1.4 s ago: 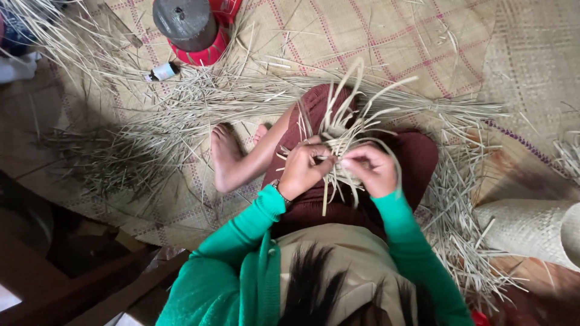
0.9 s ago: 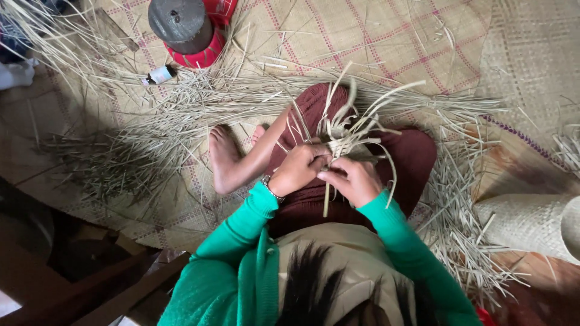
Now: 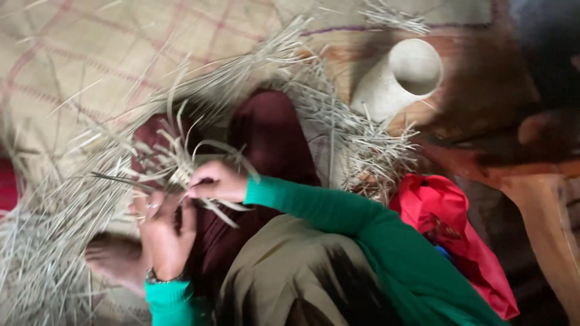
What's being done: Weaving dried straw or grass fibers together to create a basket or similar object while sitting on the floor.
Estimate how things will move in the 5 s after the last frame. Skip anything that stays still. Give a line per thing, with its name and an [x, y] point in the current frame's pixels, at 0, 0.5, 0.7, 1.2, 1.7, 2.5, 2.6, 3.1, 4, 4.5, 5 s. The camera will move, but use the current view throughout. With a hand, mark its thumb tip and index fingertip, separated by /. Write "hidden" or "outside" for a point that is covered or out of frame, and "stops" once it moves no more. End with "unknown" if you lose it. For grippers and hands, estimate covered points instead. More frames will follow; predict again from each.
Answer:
partly woven straw basket: [181, 170] [184, 177] [182, 173] [185, 181] [183, 183] [184, 182] [185, 182] [178, 183] [183, 185] [185, 170] [187, 170]
left hand: [186, 205]/[185, 192] [192, 203]/[192, 197] [192, 198]/[191, 193] [184, 203]/[181, 200] [184, 206]/[185, 206] [177, 203]/[180, 211] [178, 202]/[181, 209] [185, 203]/[187, 203] [185, 196]/[188, 196] [193, 194]/[192, 192] [201, 206]/[198, 193]
right hand: [193, 195]/[193, 194] [195, 195]/[198, 189] [197, 190]/[197, 185] [201, 188]/[197, 187] [198, 188]/[198, 186] [206, 183]/[201, 183] [202, 196]/[194, 191] [184, 199]/[182, 193] [186, 187]/[181, 188] [198, 175]/[187, 173] [196, 189]/[190, 190]

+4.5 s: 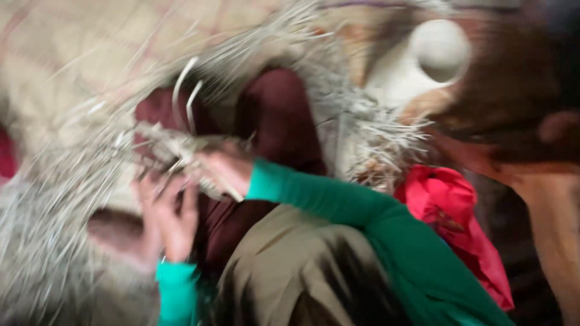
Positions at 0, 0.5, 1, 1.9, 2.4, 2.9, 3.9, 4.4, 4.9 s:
partly woven straw basket: [186, 156] [188, 157] [192, 167] [153, 169] [166, 161] stops
left hand: [194, 182]/[193, 179] [201, 194]/[198, 181] [184, 185]/[185, 182] [172, 182]/[175, 181] [172, 173]/[174, 176] [185, 170]/[179, 172] [183, 166]/[175, 168] [161, 174]/[161, 168] [139, 245]/[143, 238]
right hand: [200, 162]/[188, 159] [197, 176]/[191, 177] [214, 194]/[198, 190] [171, 172]/[166, 169] [181, 172]/[177, 176] [180, 165]/[179, 167] [182, 172]/[182, 170] [180, 168]/[172, 164] [180, 164]/[174, 161]

